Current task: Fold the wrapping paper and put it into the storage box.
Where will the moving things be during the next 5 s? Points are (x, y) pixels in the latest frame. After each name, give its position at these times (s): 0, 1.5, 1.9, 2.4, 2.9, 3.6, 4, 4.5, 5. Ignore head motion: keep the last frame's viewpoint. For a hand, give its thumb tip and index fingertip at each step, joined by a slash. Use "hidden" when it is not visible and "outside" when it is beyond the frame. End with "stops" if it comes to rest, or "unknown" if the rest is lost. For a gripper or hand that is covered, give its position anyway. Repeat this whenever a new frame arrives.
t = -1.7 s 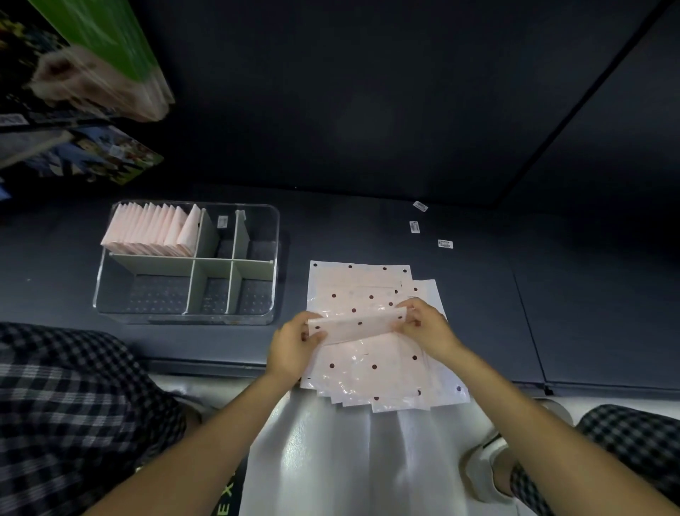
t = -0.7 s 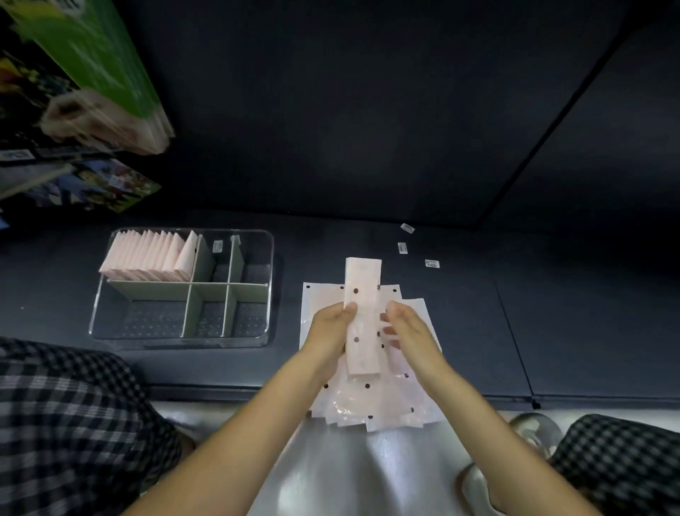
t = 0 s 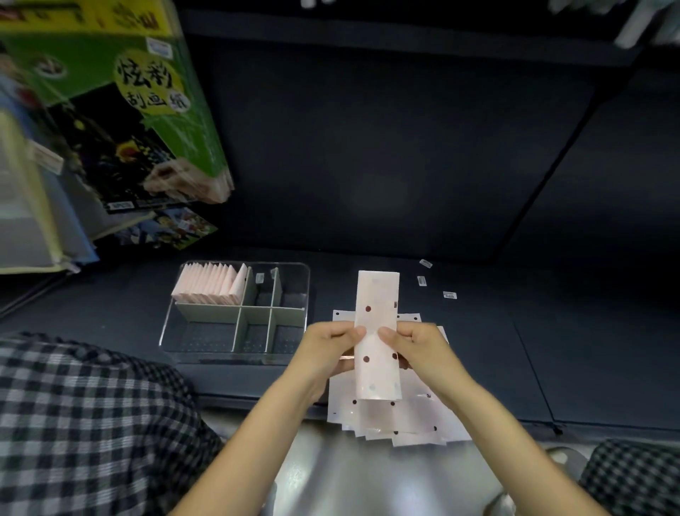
pink polka-dot wrapping bag: (377, 335) (365, 352) (343, 344) (310, 357) (260, 324) (242, 330) (244, 333) (251, 336) (251, 336)
pink polka-dot wrapping bag: (385, 410) (385, 410) (385, 410) (385, 410) (385, 410) (385, 410) (385, 410) (379, 376) (382, 372)
left hand: (361, 329)/(373, 334) (352, 358)/(349, 358) (327, 339)/(330, 340) (296, 334)/(297, 336) (236, 345)/(232, 339) (232, 336)/(241, 341) (257, 349)/(246, 337) (345, 400)/(351, 379) (350, 415)/(351, 383)
right hand: (379, 328)/(372, 345) (375, 330)/(370, 341) (350, 346)/(360, 366) (314, 357)/(318, 373) (267, 322)/(267, 333) (253, 349)/(252, 342) (403, 435)/(399, 389) (406, 417)/(399, 397) (408, 402)/(401, 398)

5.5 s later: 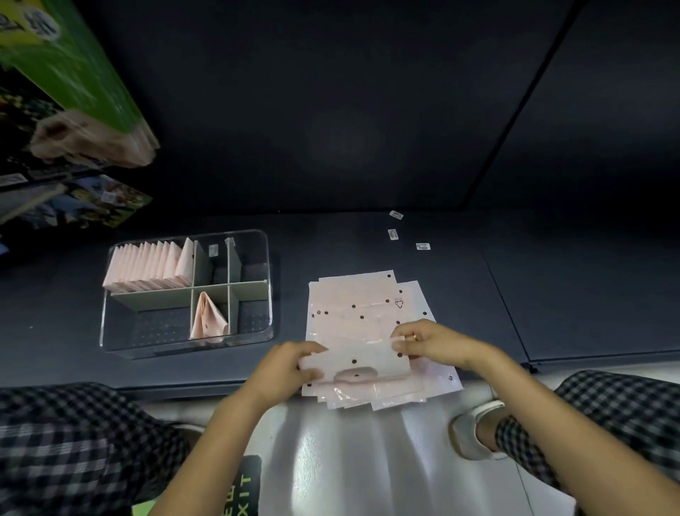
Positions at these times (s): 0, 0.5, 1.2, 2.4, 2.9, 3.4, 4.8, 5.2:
pink polka-dot wrapping bag: (356, 360) (359, 339) (359, 342) (363, 347) (359, 341) (351, 329) (340, 352) (339, 364)
left hand: (318, 371)/(329, 350) (361, 392)/(358, 353) (347, 386)/(343, 355) (350, 354)/(345, 324) (370, 392)/(367, 348) (342, 352)/(339, 337) (323, 320)/(335, 328) (336, 325)/(341, 329)
right hand: (390, 344)/(392, 354) (397, 309)/(401, 294) (395, 387)/(389, 372) (380, 336)/(383, 337) (375, 330)/(377, 322) (364, 329)/(368, 327) (362, 326)/(341, 328) (340, 326)/(334, 335)

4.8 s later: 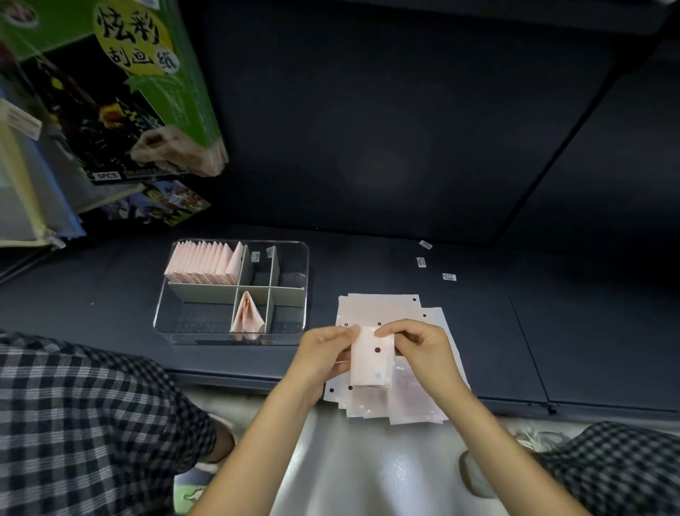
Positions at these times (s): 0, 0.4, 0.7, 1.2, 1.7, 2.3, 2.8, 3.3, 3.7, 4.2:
pink polka-dot wrapping bag: (248, 314) (248, 314) (248, 314) (243, 305) (243, 304) (240, 302) (239, 302) (240, 307) stops
pink polka-dot wrapping bag: (372, 357) (371, 368) (375, 357) (329, 327) (270, 304) (243, 304) (242, 302) (247, 308) (255, 313) (255, 313)
pink polka-dot wrapping bag: (398, 383) (398, 383) (398, 383) (398, 383) (398, 383) (398, 383) (398, 383) (398, 383) (378, 358) (378, 345)
left hand: (359, 327)/(367, 337) (370, 333)/(374, 337) (363, 354)/(360, 354) (284, 308)/(281, 308) (244, 317)/(240, 315) (232, 304)/(239, 299) (240, 311)/(243, 301) (254, 327)/(249, 315) (314, 352)/(312, 323) (351, 365)/(331, 326)
right hand: (392, 337)/(376, 335) (374, 335)/(368, 341) (381, 327)/(377, 329) (335, 335)/(339, 357) (277, 305)/(293, 324) (243, 308)/(254, 318) (264, 339)/(260, 320) (403, 406)/(397, 373) (403, 380)/(405, 387) (381, 338)/(384, 352)

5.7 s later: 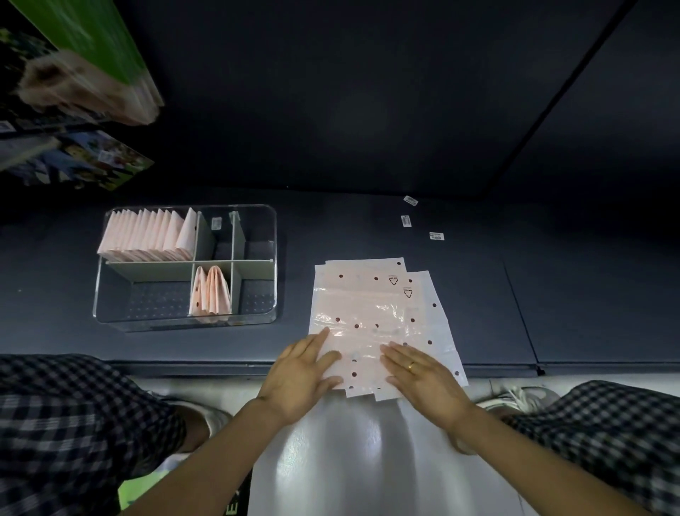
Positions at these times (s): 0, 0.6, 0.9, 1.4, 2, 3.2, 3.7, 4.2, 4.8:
pink polka-dot wrapping bag: (200, 291) (200, 291) (200, 291) (200, 291) (200, 291) (200, 291) (200, 291) (200, 291) (201, 272)
pink polka-dot wrapping bag: (218, 291) (218, 291) (218, 291) (218, 291) (218, 291) (218, 291) (218, 291) (218, 291) (209, 273)
pink polka-dot wrapping bag: (361, 338) (357, 335) (359, 333) (366, 330) (364, 305) (360, 334) (349, 331) (305, 301) (267, 309)
left hand: (341, 374)/(340, 349) (333, 342)/(334, 323) (324, 334)/(319, 328) (366, 361)/(360, 321) (355, 295)/(365, 307) (345, 295)/(354, 311) (342, 316)/(342, 323) (276, 297)/(282, 300) (231, 282)/(221, 285)
right hand: (388, 367)/(386, 364) (385, 340)/(378, 340) (385, 334)/(388, 329) (382, 319)/(394, 314) (381, 299)/(371, 300) (377, 306)/(369, 312) (354, 302)/(350, 302) (314, 312)/(313, 322) (278, 316)/(278, 327)

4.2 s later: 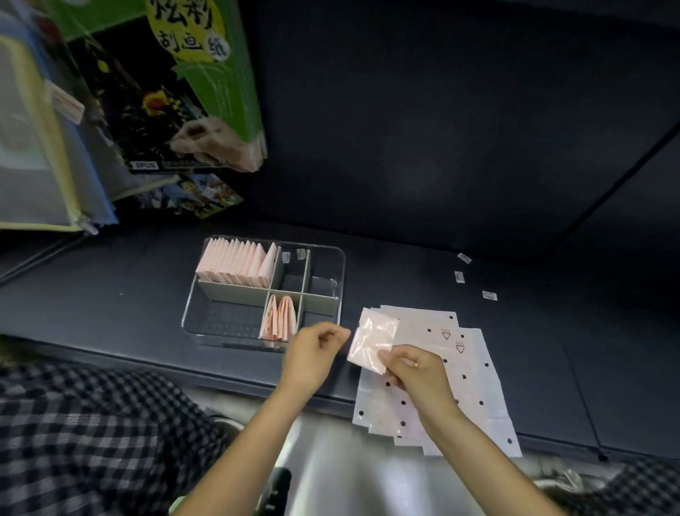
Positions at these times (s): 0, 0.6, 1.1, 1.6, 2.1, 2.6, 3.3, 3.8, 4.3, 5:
pink polka-dot wrapping bag: (271, 318) (275, 300) (269, 306) (268, 306) (268, 307) (272, 309) (271, 318) stops
pink polka-dot wrapping bag: (287, 318) (280, 301) (274, 306) (274, 306) (275, 312) (278, 315) stops
pink polka-dot wrapping bag: (373, 340) (336, 342) (283, 305) (284, 310) (280, 323) (285, 322) stops
left hand: (343, 333)/(348, 336) (299, 312)/(288, 314) (275, 323)/(275, 314) (272, 313)/(275, 308) (278, 319)/(279, 317) (281, 324)/(277, 317) (370, 348)/(371, 334) (397, 454)/(393, 403) (396, 448)/(399, 402) (388, 401)/(386, 364)
right hand: (378, 352)/(377, 361) (344, 351)/(343, 361) (286, 311)/(287, 317) (282, 317)/(287, 326) (293, 322)/(285, 334) (426, 442)/(420, 397) (434, 371)/(435, 380) (439, 362)/(435, 372) (424, 435)/(420, 415) (440, 396)/(430, 391)

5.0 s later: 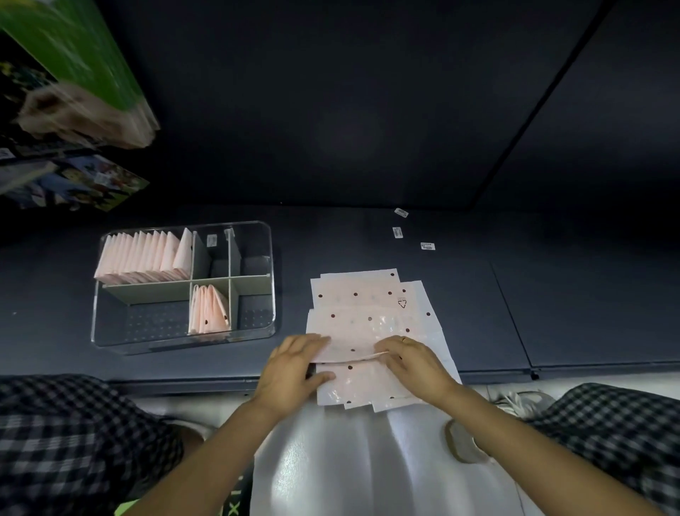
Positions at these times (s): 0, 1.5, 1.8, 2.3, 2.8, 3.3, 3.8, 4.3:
pink polka-dot wrapping bag: (354, 346) (359, 329) (353, 312) (352, 321) (359, 321) (355, 352) (355, 347) (353, 355)
left hand: (333, 370)/(329, 333) (337, 339)/(343, 331) (346, 305)/(355, 318) (349, 307)/(367, 312) (337, 320)/(346, 321) (331, 324)/(342, 321) (340, 311)/(353, 321) (352, 328)/(356, 333)
right hand: (386, 354)/(376, 351) (382, 300)/(390, 293) (387, 297)/(377, 298) (357, 317)/(359, 337) (361, 319)/(350, 325) (360, 326)/(347, 319) (379, 326)/(357, 334) (359, 321)/(354, 328)

